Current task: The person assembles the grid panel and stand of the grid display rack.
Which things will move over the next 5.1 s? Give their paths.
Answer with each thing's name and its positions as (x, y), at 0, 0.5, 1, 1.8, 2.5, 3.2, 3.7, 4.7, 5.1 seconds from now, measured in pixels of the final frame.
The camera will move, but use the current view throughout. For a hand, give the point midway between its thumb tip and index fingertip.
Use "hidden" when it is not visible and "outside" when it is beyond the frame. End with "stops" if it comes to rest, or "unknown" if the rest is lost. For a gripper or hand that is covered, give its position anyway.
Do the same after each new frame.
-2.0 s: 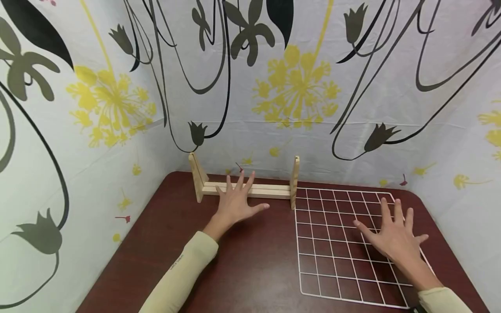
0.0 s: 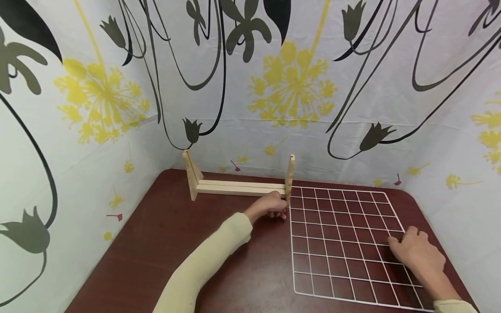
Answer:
white wire grid panel: (345, 239) (345, 239) (348, 239) (348, 238) (355, 235) (359, 229) (350, 213) (309, 193) (297, 191)
left hand: (290, 210) (294, 214) (294, 215) (297, 216) (304, 209) (303, 189) (291, 174) (251, 161) (240, 163)
right hand: (408, 239) (407, 237) (413, 237) (408, 242) (413, 240) (425, 226) (425, 212) (380, 196) (367, 196)

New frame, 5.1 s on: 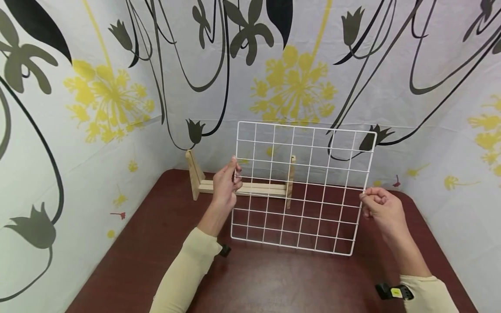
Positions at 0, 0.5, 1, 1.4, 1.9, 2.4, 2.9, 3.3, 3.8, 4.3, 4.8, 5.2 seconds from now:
white wire grid panel: (297, 190) (293, 187) (294, 184) (295, 181) (298, 179) (300, 176) (305, 177) (303, 171) (304, 172) (304, 171) (310, 171) (316, 171)
right hand: (366, 195) (361, 193) (364, 190) (366, 189) (358, 191) (307, 191) (293, 179) (294, 168) (297, 164) (299, 161) (305, 161) (311, 161)

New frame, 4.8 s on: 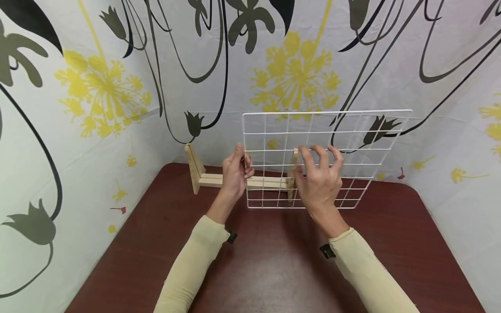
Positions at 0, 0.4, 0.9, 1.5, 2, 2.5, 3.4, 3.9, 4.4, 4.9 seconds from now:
white wire grid panel: (312, 164) (319, 164) (326, 165) (331, 163) (331, 163) (332, 161) (340, 163) (339, 161) (327, 164) (326, 153)
wooden rack stand: (247, 183) (247, 183) (247, 183) (247, 183) (244, 182) (252, 181) (274, 182) (285, 182) (293, 183) (293, 182)
left hand: (247, 153) (241, 148) (199, 146) (187, 147) (192, 148) (199, 149) (223, 151) (236, 150) (246, 150) (246, 149)
right hand: (308, 155) (313, 154) (321, 155) (326, 154) (328, 154) (327, 154) (335, 154) (332, 152) (322, 155) (317, 141)

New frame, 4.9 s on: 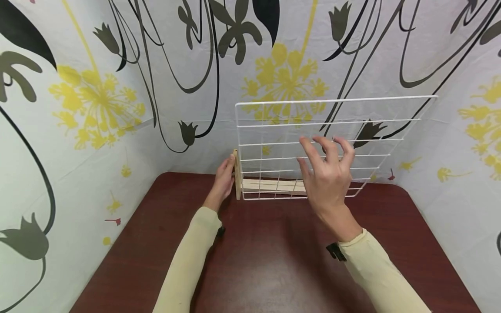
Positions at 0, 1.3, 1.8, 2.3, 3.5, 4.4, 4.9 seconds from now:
white wire grid panel: (315, 156) (299, 100) stops
left hand: (239, 156) (239, 156) (239, 156) (239, 155) (235, 131) (229, 83) (229, 81)
right hand: (306, 145) (284, 84) (286, 86) (288, 89) (288, 94) (313, 91) (390, 64)

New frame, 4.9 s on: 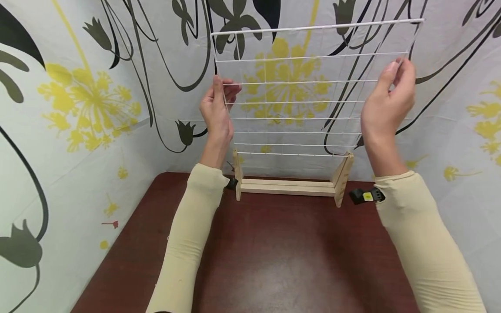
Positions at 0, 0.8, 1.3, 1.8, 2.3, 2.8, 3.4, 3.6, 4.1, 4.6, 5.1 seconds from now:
white wire grid panel: (303, 102) (305, 101) (303, 108) (301, 112) (298, 116) (296, 122) (298, 127) (298, 127) (298, 128) (295, 132) (294, 138)
left hand: (228, 79) (231, 75) (233, 82) (234, 88) (233, 95) (234, 101) (238, 103) (239, 103) (240, 103) (237, 110) (238, 117)
right hand: (399, 59) (387, 63) (380, 73) (376, 79) (371, 85) (369, 94) (371, 103) (371, 104) (369, 104) (365, 108) (363, 117)

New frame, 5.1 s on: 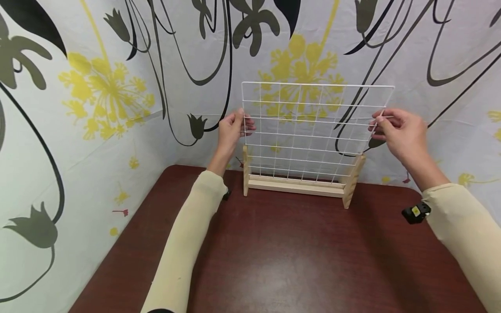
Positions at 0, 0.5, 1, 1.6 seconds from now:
left hand: (251, 113) (251, 118) (251, 121) (250, 124)

